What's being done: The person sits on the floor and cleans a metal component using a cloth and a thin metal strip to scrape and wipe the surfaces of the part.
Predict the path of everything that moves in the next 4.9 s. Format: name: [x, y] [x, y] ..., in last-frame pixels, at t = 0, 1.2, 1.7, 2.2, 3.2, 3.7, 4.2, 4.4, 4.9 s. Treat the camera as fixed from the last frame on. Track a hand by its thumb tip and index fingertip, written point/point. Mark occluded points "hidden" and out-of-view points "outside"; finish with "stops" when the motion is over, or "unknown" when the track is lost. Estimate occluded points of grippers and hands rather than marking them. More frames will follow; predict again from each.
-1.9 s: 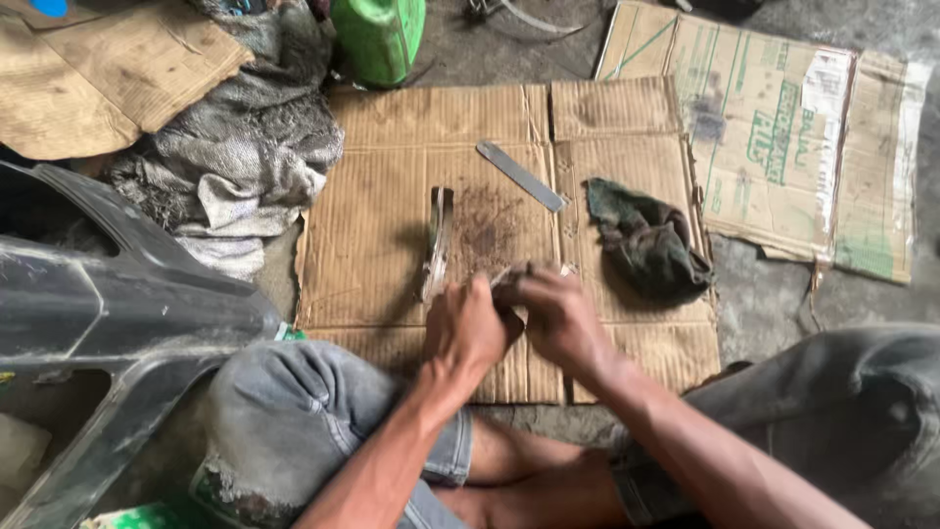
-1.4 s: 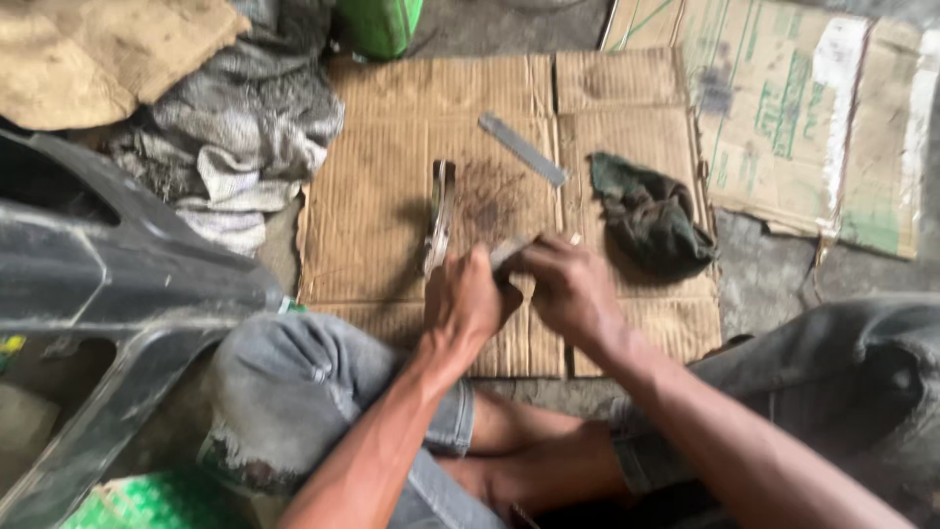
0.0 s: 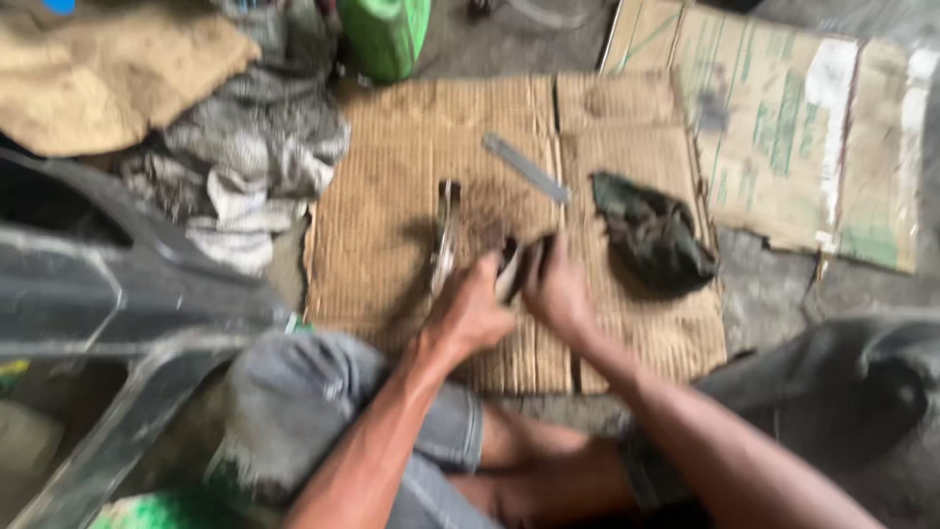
small dark piece of sandpaper: [535, 256] [525, 255] [526, 268] [531, 239] [521, 271] [529, 250] [522, 242] [519, 268] [519, 242]
left hand: [497, 303]/[502, 269] [490, 288]/[494, 265] [495, 295]/[489, 275] [487, 285]/[485, 268] [482, 292]/[479, 276] [494, 283]/[483, 262] [489, 287]/[480, 291] [495, 287]/[485, 283] [492, 294]/[485, 302]
right hand: [533, 249]/[547, 234] [519, 251]/[534, 240] [515, 274]/[525, 265] [524, 246]/[532, 239] [516, 274]/[526, 265] [518, 252]/[528, 237] [514, 236]/[521, 232] [515, 269]/[521, 262] [514, 238]/[519, 235]

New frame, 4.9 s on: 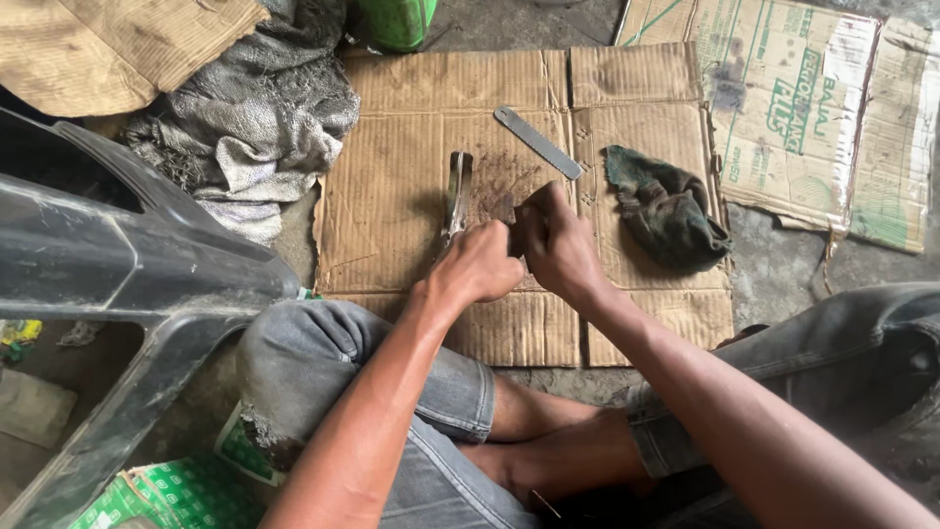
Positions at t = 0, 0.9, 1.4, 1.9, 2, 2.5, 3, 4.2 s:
curved metal brake shoe: [517, 241] [518, 242] [519, 237] [529, 248] [526, 257] [526, 256] [526, 262] [530, 253]
small dark piece of sandpaper: [532, 217] [537, 220] [535, 238] [553, 210] [543, 246] [546, 220] [545, 239] [550, 216]
left hand: [504, 270]/[497, 277] [511, 266]/[506, 261] [504, 269]/[499, 259] [514, 283]/[512, 275] [534, 281]/[521, 260] [520, 302]/[522, 280] [540, 284]/[532, 242] [518, 289]/[516, 268]
right hand: [527, 213]/[532, 210] [533, 218]/[541, 211] [532, 240]/[536, 232] [545, 210]/[554, 205] [537, 244]/[542, 232] [544, 220]/[553, 214] [544, 238]/[551, 225] [545, 214]/[551, 208]

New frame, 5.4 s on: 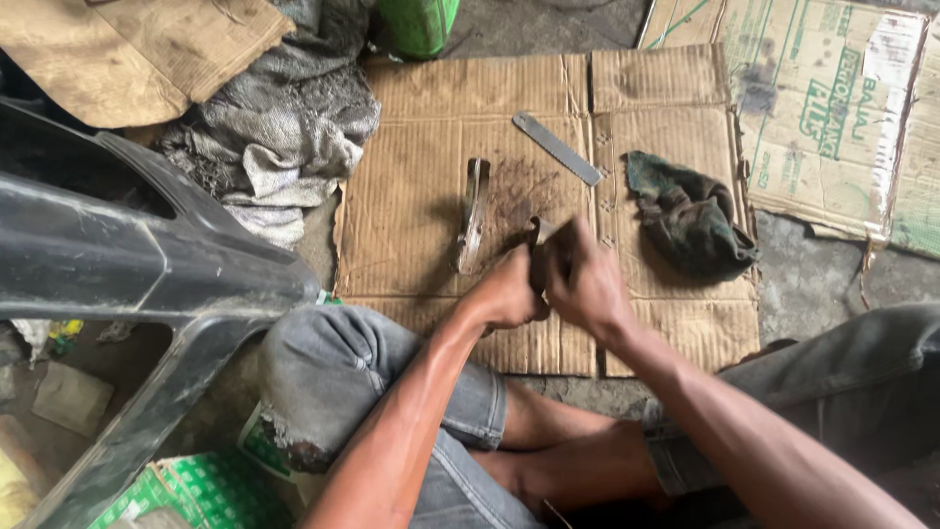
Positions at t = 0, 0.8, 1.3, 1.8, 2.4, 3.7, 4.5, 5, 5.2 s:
curved metal brake shoe: [536, 264] [533, 256] [536, 252] [531, 256] [530, 250] [547, 228] [548, 254] [553, 248] [544, 252]
small dark piece of sandpaper: [554, 247] [549, 240] [554, 222] [552, 247] [557, 229] [592, 219] [577, 220] [586, 194] [566, 232]
left hand: [533, 294]/[554, 269] [539, 289]/[544, 277] [529, 294]/[545, 254] [536, 288]/[524, 245] [526, 284]/[535, 243] [567, 274]/[545, 230] [557, 275]/[558, 248] [548, 280]/[541, 265] [544, 283]/[551, 268]
right hand: [549, 250]/[560, 235] [543, 257]/[549, 251] [552, 224]/[550, 219] [546, 251]/[548, 241] [555, 233]/[549, 229] [576, 220]/[592, 216] [564, 215]/[577, 209] [574, 196]/[591, 181] [562, 237]/[570, 232]

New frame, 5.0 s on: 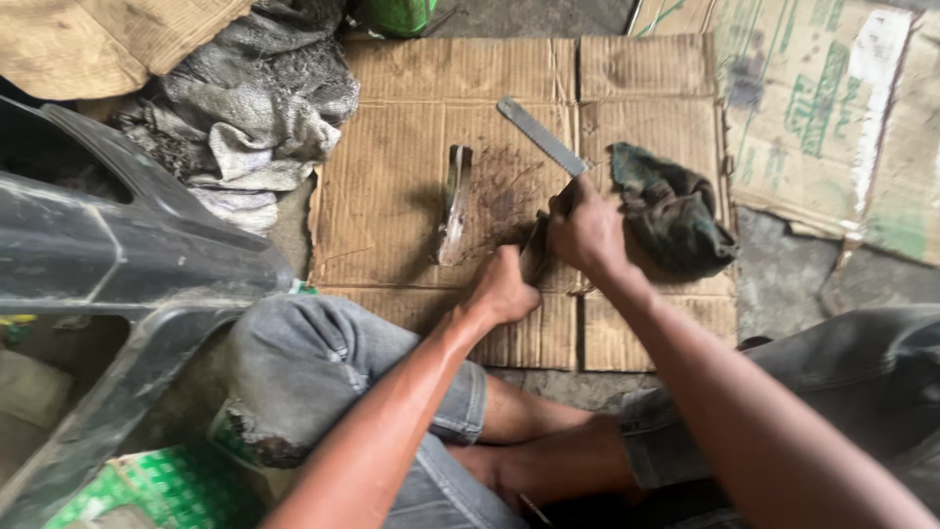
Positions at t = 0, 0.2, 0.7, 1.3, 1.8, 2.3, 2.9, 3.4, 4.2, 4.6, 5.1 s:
curved metal brake shoe: [533, 253] [524, 257] [511, 259] [524, 255] [523, 258] [527, 256] [514, 262] [515, 259] [513, 265] [518, 256] [517, 271]
small dark piece of sandpaper: [567, 198] [547, 238] [534, 219] [562, 195] [547, 226] [555, 200] [531, 225] [533, 206] [539, 236] hidden hidden
right hand: [556, 201]/[572, 186] [543, 243]/[550, 238] [528, 223]/[540, 210] [547, 195]/[557, 196] [548, 217]/[557, 228] [551, 188]/[560, 198] [534, 216]/[549, 225] [534, 204]/[563, 189] [522, 239]/[527, 238] [487, 255]/[556, 209] [486, 289]/[546, 222]

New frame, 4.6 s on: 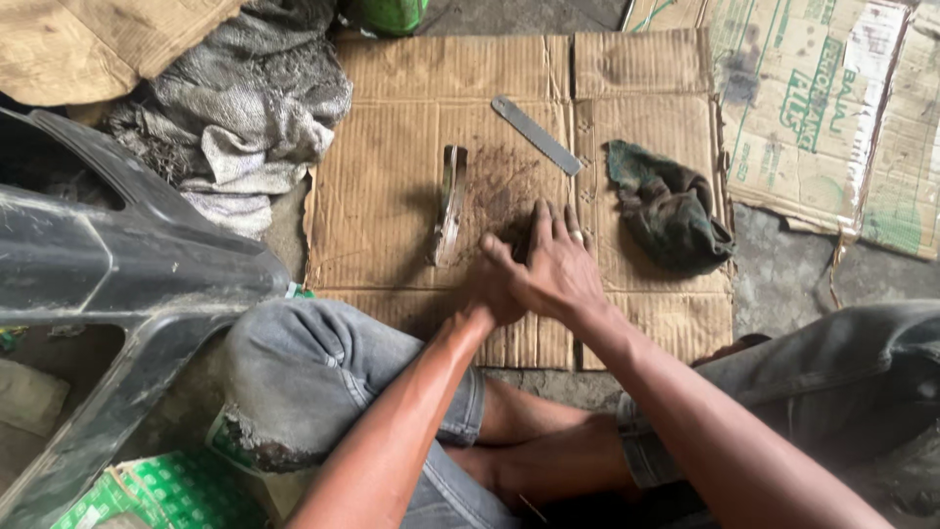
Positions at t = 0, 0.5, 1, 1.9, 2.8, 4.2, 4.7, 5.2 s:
curved metal brake shoe: [519, 247] [516, 262] [507, 259] [512, 247] [523, 251] [515, 226] [512, 227] [515, 251]
left hand: [537, 263]/[528, 267] [538, 261]/[537, 260] [533, 246]/[545, 246] [540, 247]/[532, 244] [537, 242]/[544, 250] [534, 231]/[522, 214] [527, 243]/[518, 228] [534, 261]/[524, 244]
right hand: [487, 246]/[555, 199] [486, 279]/[545, 212] [483, 264]/[527, 206] [482, 249]/[527, 192] [490, 286]/[542, 192] [486, 237]/[546, 173] [483, 242]/[544, 184] [481, 278]/[543, 194]

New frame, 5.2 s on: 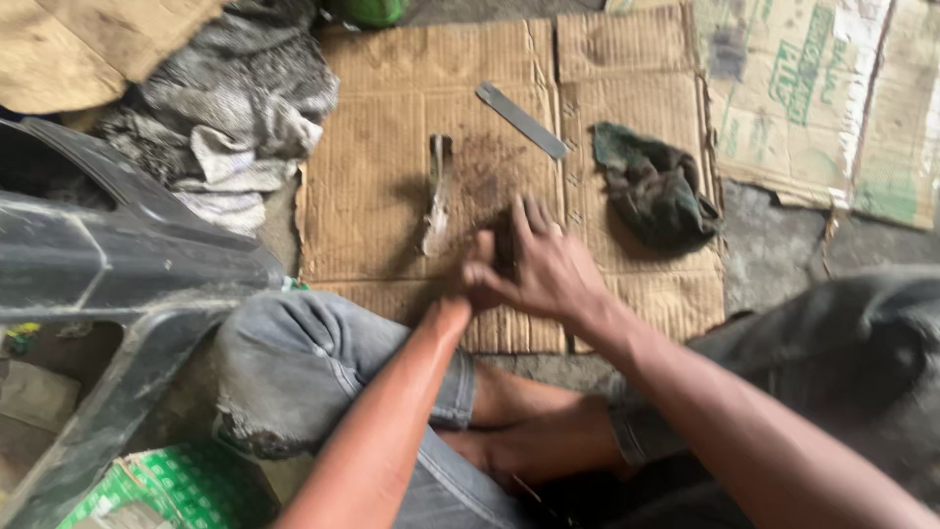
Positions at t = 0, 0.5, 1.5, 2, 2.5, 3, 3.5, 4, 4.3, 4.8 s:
small dark piece of sandpaper: hidden hidden hidden [532, 216] [525, 219] [523, 212] [552, 205] [540, 220] [531, 223] [544, 194]
left hand: [522, 256]/[514, 240] [483, 233]/[527, 240] [520, 256]/[511, 225] [526, 255]/[521, 236] [527, 254]/[527, 245] [523, 252]/[522, 250] [501, 278]/[499, 275] [505, 274]/[512, 258] [514, 271]/[516, 261] [509, 275]/[510, 272]
right hand: [467, 274]/[527, 189] [459, 297]/[518, 208] [470, 257]/[503, 184] [483, 267]/[515, 190] [479, 290]/[509, 222] [478, 261]/[511, 198] [552, 216]/[565, 176] [527, 214]/[539, 223] [521, 214]/[528, 238] [534, 184]/[539, 212]

